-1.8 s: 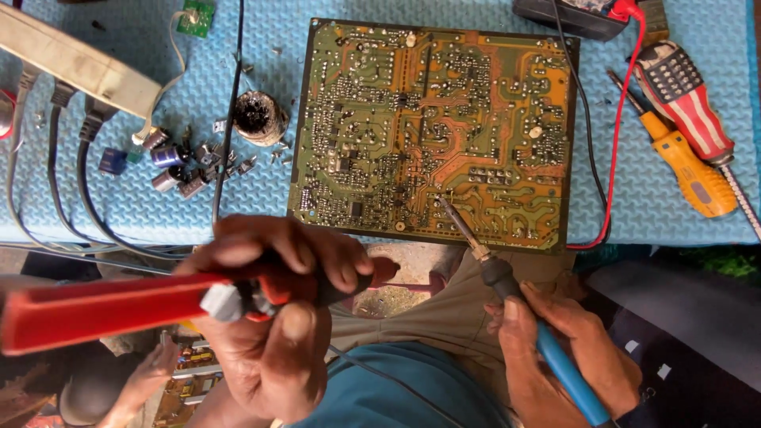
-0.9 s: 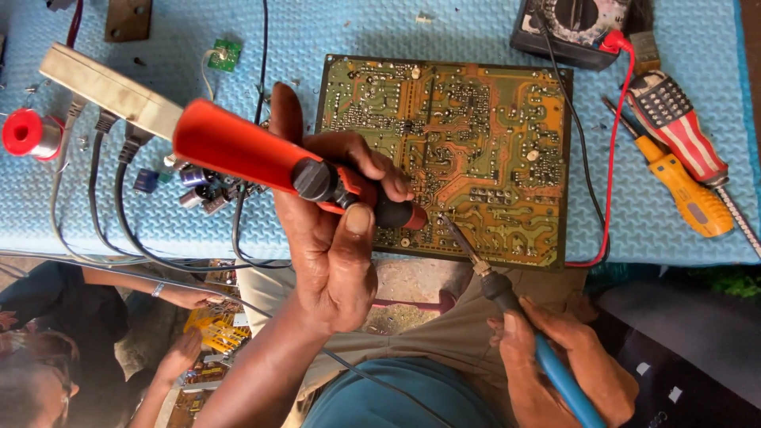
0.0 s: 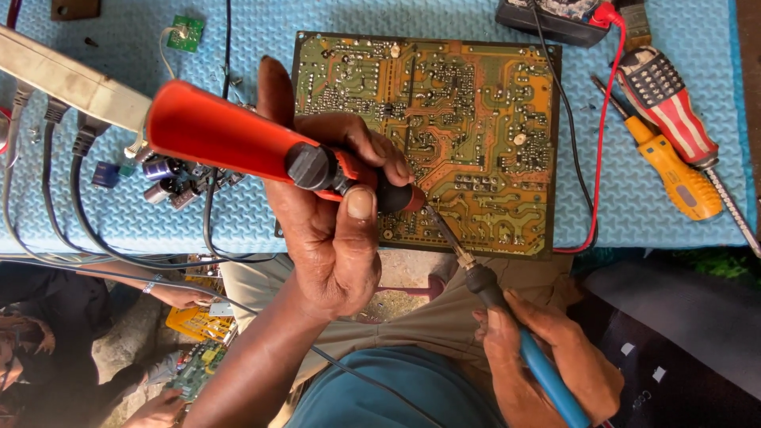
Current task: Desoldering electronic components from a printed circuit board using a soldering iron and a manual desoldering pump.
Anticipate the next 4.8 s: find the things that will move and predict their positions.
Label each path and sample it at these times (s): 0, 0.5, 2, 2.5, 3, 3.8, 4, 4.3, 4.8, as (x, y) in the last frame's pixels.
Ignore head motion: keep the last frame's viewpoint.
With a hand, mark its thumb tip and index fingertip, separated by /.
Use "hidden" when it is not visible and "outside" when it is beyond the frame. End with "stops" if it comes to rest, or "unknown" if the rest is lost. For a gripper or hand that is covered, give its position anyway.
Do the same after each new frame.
red and black desoldering pump: (303, 164) (311, 167) (237, 344) (244, 343) (236, 357) (235, 361) (275, 385) outside hidden
blue-handled soldering iron: (496, 300) (496, 301) (527, 314) (523, 308) (536, 306) (553, 300) (508, 318) (359, 323) (518, 284)
left hand: (354, 188)/(263, 80) (363, 192)/(296, 75) (278, 318)/(279, 307) (287, 319)/(289, 309) (283, 325)/(287, 314) (284, 328)/(287, 319) (312, 365)/(313, 345) outside/(326, 406) outside
right hand: (487, 316)/(487, 300) (498, 312)/(509, 296) (540, 337)/(549, 312) (539, 333)/(548, 307) (556, 329)/(562, 305) (593, 317)/(568, 293) (506, 366)/(538, 347) (351, 333)/(355, 349) (520, 314)/(558, 281)

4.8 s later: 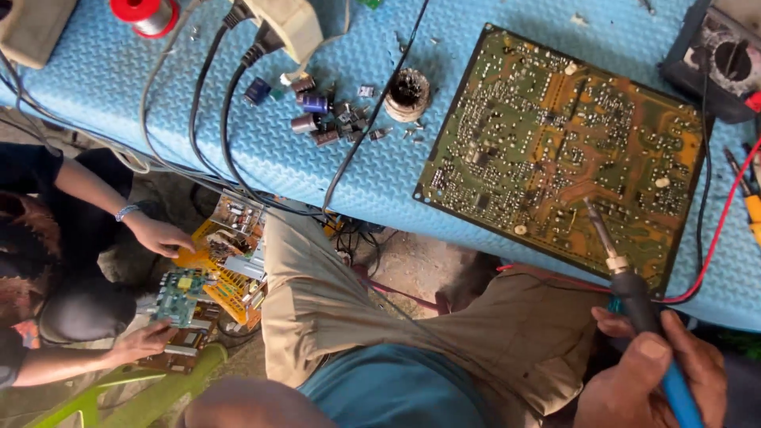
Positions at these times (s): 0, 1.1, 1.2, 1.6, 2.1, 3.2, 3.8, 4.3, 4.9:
blue-handled soldering iron: (640, 309) (620, 329) (616, 328) (617, 328) (622, 321) (607, 324) (611, 322) (621, 327) (638, 338)
left hand: outside (403, 211)/(379, 163) (407, 211)/(383, 160) (413, 208)/(400, 171) (415, 208)/(400, 215) (415, 209)/(400, 236) (412, 207)/(406, 179) (413, 206)/(407, 185) (413, 209)/(408, 199)
right hand: (645, 336)/(679, 318) (649, 354)/(639, 335) (647, 355)/(637, 334) (646, 354)/(636, 333) (663, 351)/(643, 329) (621, 360)/(619, 337) (605, 349)/(610, 334) (620, 348)/(617, 334) (624, 369)/(660, 355)

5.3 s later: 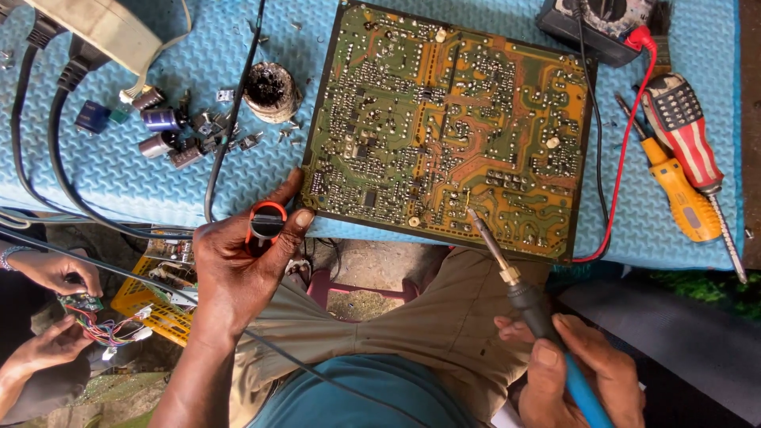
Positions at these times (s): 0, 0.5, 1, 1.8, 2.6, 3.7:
blue-handled soldering iron: (535, 315) (518, 307) (521, 307) (530, 304) (518, 306) (512, 304)
left hand: (303, 216)/(298, 223) (303, 217)/(298, 229) (304, 218)/(297, 192) (306, 217)/(295, 188) (304, 219)/(301, 226) (304, 218)/(288, 247)
right hand: (541, 344)/(546, 325) (531, 332)/(536, 303) (539, 329)/(542, 301) (551, 318)/(550, 296) (537, 332)/(533, 306) (508, 335)/(510, 311)

